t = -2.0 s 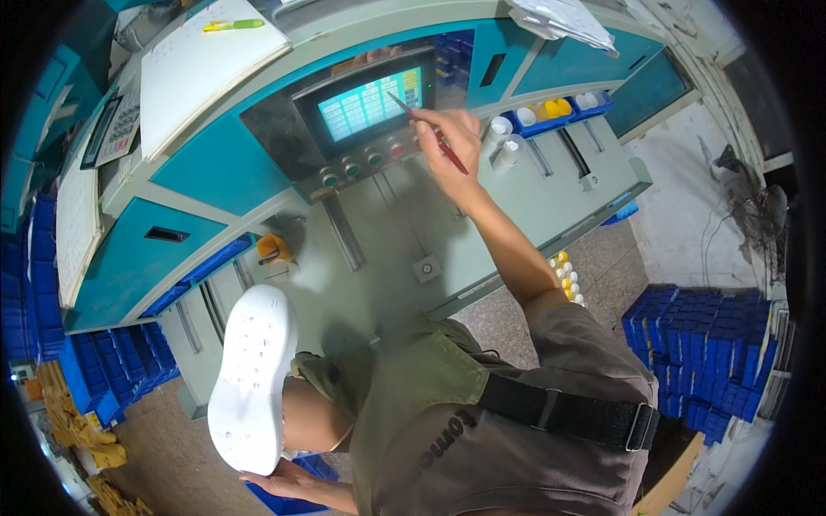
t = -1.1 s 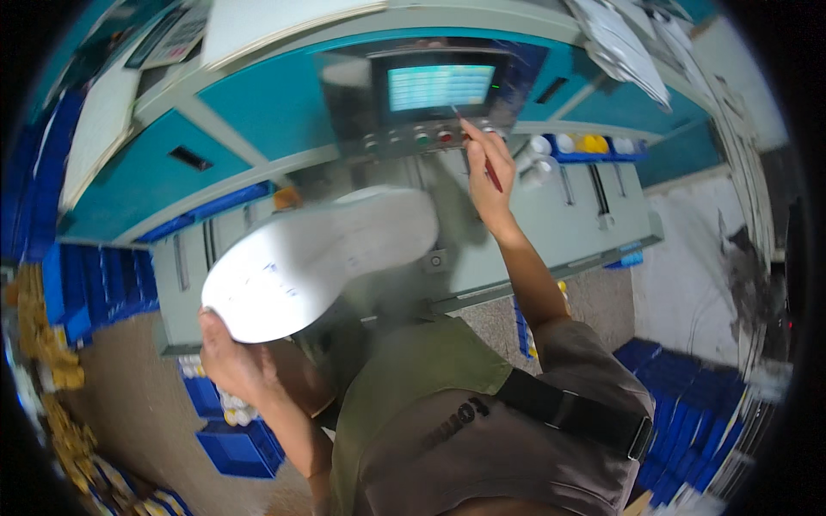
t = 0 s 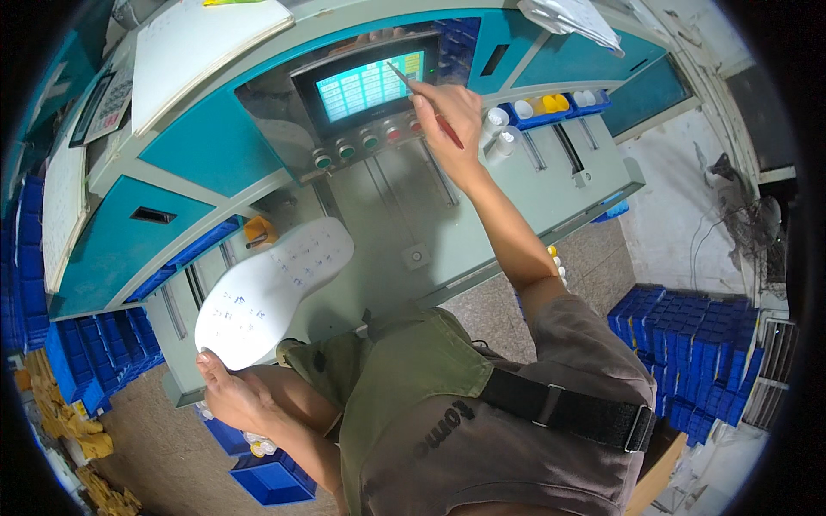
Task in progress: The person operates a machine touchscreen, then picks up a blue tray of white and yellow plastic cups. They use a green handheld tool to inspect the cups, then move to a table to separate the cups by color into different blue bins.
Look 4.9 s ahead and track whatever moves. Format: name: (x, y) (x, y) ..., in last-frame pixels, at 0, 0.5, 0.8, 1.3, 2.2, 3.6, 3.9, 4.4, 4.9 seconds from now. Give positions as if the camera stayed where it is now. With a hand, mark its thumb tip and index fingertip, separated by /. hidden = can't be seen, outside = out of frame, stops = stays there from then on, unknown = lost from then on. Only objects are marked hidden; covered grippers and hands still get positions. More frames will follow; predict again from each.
white shoe sole: (271, 290) (272, 292) (273, 293) (272, 294) (274, 293) (301, 288) (305, 268) (315, 283) (303, 284)
red pen: (427, 107) (405, 136) (402, 132) (426, 132) (417, 125) (385, 172) (403, 173) (397, 137) (397, 139)
left hand: (199, 358)/(209, 347) (196, 359)/(211, 349) (200, 359)/(208, 348) (199, 359)/(211, 349) (199, 358)/(215, 350) (218, 354)/(222, 334) (265, 336)/(243, 308) (274, 330)/(249, 317) (262, 341)/(242, 329)
right hand: (424, 101)/(418, 88) (397, 131)/(391, 119) (391, 130)/(388, 117) (417, 125)/(411, 115) (409, 117)/(404, 105) (368, 163)/(350, 162) (385, 168)/(368, 170) (390, 129)/(382, 117) (392, 130)/(384, 123)

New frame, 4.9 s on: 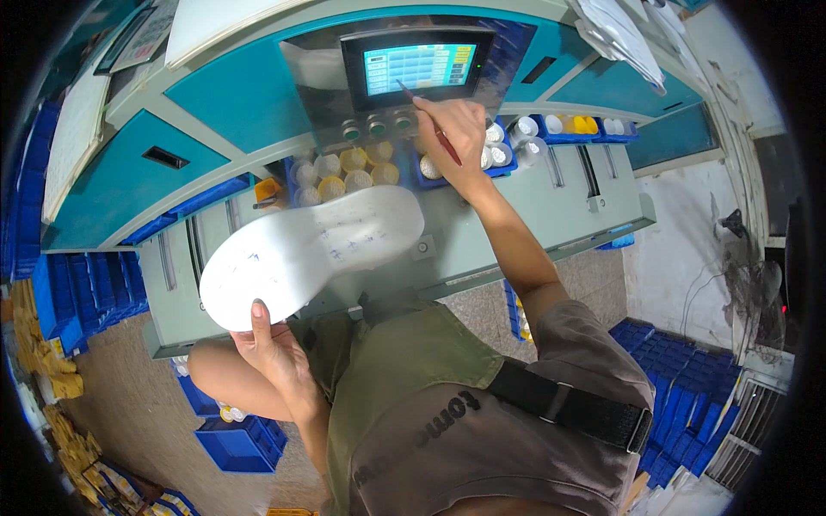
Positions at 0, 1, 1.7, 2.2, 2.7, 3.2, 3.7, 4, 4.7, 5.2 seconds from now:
red pen: (432, 125) (466, 113) (459, 121) (456, 110) (465, 123) (476, 118) (481, 124) (471, 118) (481, 122) (490, 125)
left hand: (257, 305)/(238, 289) (263, 301)/(238, 283) (257, 306)/(238, 289) (256, 307)/(238, 290) (256, 306)/(240, 287) (276, 302)/(250, 284) (271, 305)/(249, 287) (264, 308)/(246, 290) stops
right hand: (429, 116)/(423, 106) (454, 105)/(452, 91) (450, 111)/(449, 100) (448, 104)/(445, 92) (458, 111)/(454, 100) (466, 107)/(461, 95) (470, 111)/(469, 100) (460, 110)/(460, 99) (470, 107)/(469, 97) (476, 108)/(474, 99)

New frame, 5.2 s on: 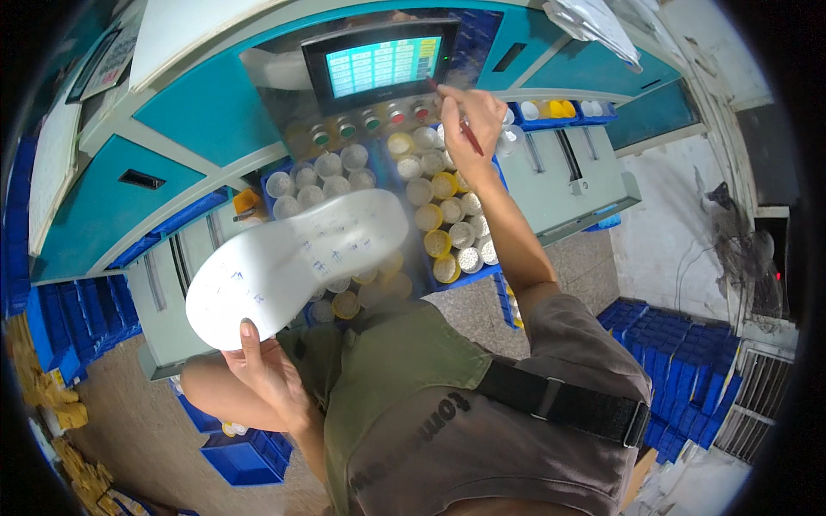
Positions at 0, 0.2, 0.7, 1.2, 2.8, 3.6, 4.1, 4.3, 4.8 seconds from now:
white shoe sole: (296, 263) (296, 264) (288, 265) (290, 269) (291, 266) (53, 112) hidden hidden hidden
red pen: (461, 117) (443, 94) (426, 115) (401, 116) (467, 106) (479, 44) hidden hidden hidden
left hand: (245, 324)/(227, 306) (246, 323)/(227, 304) (252, 323)/(226, 308) (247, 322)/(227, 308) (243, 325)/(227, 309) (47, 182)/(68, 171) (202, 316)/(191, 303) (195, 320)/(187, 309) (200, 327)/(192, 315)
right hand: (445, 101)/(442, 92) (438, 88)/(435, 76) (415, 105)/(408, 94) (392, 110)/(388, 98) (454, 90)/(452, 79) (506, 89)/(504, 66) unknown

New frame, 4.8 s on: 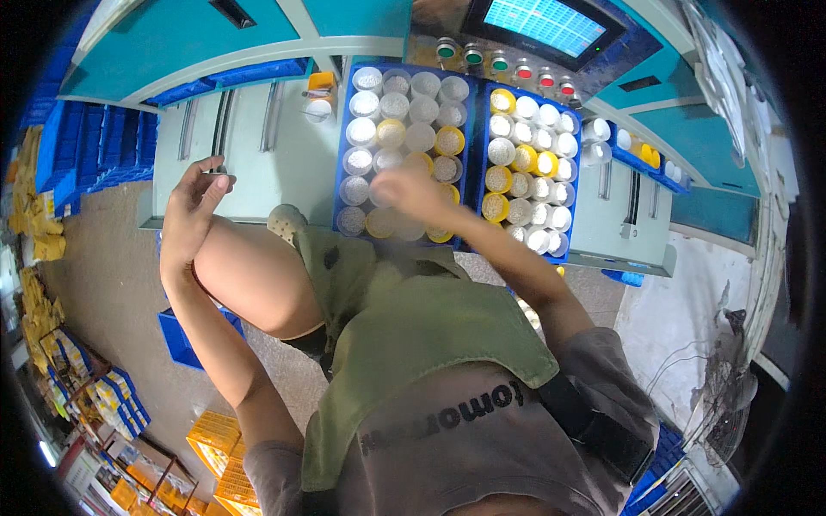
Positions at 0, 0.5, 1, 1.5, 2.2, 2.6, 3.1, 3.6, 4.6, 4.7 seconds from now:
blue tray of filled cups: (404, 152) (404, 152) (404, 152) (401, 155) (390, 236) (379, 334) (370, 307) (361, 279) stops
blue tray of filled cups: (530, 172) (530, 172) (530, 172) (530, 172) (530, 172) (530, 172) hidden hidden (505, 299) (503, 304)
left hand: (226, 176)/(221, 163) (225, 199)/(218, 184) (219, 228)/(210, 212) (378, 248)/(369, 244) (368, 304)/(371, 302) (373, 389)/(369, 380) (370, 346)/(369, 344) (368, 336)/(368, 333) (467, 283)/(457, 265) (464, 296)/(457, 278)
right hand: (377, 191)/(374, 190) (355, 221)/(359, 223) (357, 220)/(354, 219) (455, 67)/(449, 67) (447, 202)/(461, 201) (442, 305)/(445, 293) (405, 285)/(416, 276) (422, 284)/(423, 279) (503, 354)/(500, 344) (495, 363)/(494, 353)

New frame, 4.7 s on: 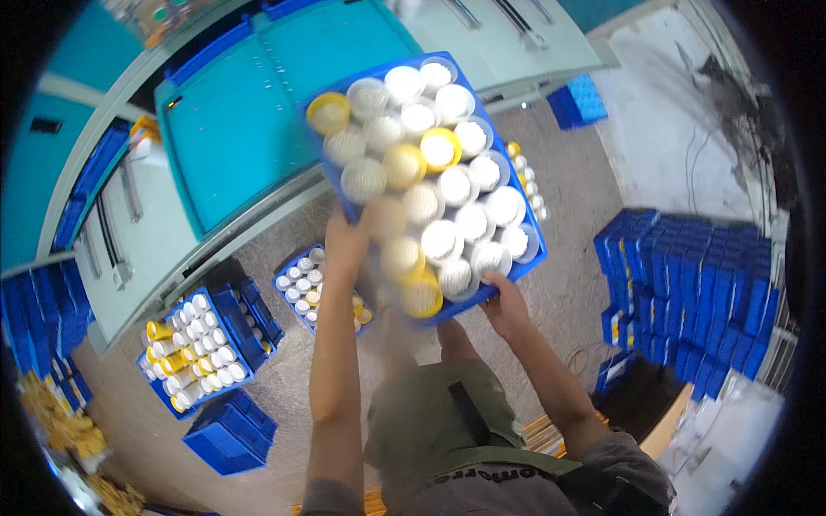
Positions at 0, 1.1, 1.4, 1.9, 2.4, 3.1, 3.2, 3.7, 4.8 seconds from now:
blue tray of filled cups: (426, 184) (432, 229) (428, 221) stops
blue tray of empty cups: hidden hidden hidden (759, 325) (759, 325) (724, 356) (724, 349) (693, 368) (613, 390)
green air blow gun: hidden hidden hidden (626, 475) (626, 475) (613, 474) (611, 474) (639, 469) (662, 427)
left hand: (367, 208)/(352, 198) (387, 251)/(378, 249) (429, 303)/(423, 293) (585, 403)/(600, 398) (578, 347)/(571, 337) (727, 352)/(716, 344) (725, 349)/(717, 341) (690, 382)/(688, 375) (597, 418)/(589, 418)
right hand: (486, 271)/(480, 262) (447, 273)/(446, 274) (475, 320)/(467, 320) (596, 404)/(584, 384) (564, 494)/(564, 489) (600, 469)/(596, 474) (601, 470)/(597, 475) (635, 470)/(632, 464) (654, 425)/(655, 421)

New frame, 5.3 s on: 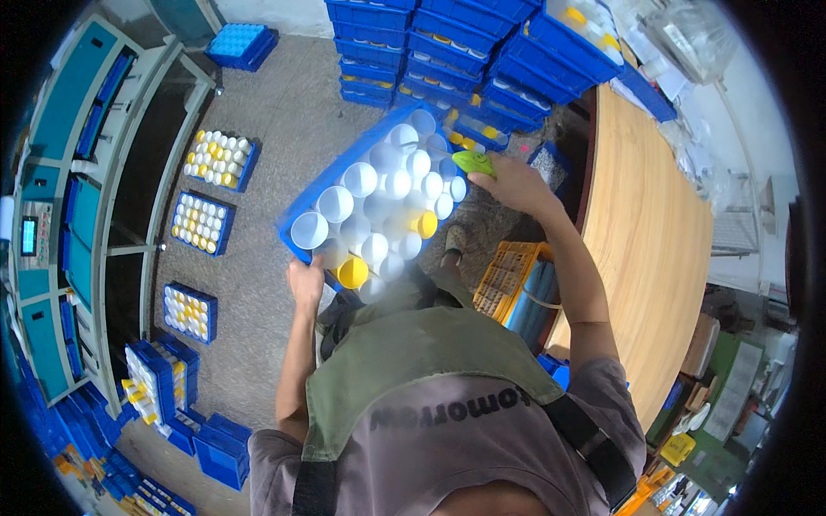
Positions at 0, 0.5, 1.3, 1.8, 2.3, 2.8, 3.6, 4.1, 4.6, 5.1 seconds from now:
blue tray of empty cups: (379, 204) (361, 212) (336, 210) (305, 200) (221, 176) (156, 182) (95, 240) (75, 214) (75, 214) hidden
green air blow gun: (474, 164) (400, 217) (418, 223) (422, 142) (297, 121) (177, 119) (135, 147) (162, 148) (119, 163) (245, 32)
left hand: (317, 255)/(312, 261) (328, 242)/(298, 240) (299, 256)/(296, 260) (278, 281)/(280, 281) (227, 263)/(232, 264) (163, 238)/(171, 247) (124, 285)/(127, 283) (115, 207)/(123, 209) (240, 188)/(241, 193) (351, 74)/(354, 76)
right hand: (469, 177)/(489, 164) (405, 228)/(419, 204) (428, 234)/(447, 219) (427, 154)/(449, 143) (317, 135)/(335, 119) (197, 125)/(212, 108) (142, 158)/(153, 139) (174, 164)/(187, 147) (186, 198)/(194, 161) (270, 131)/(294, 95)

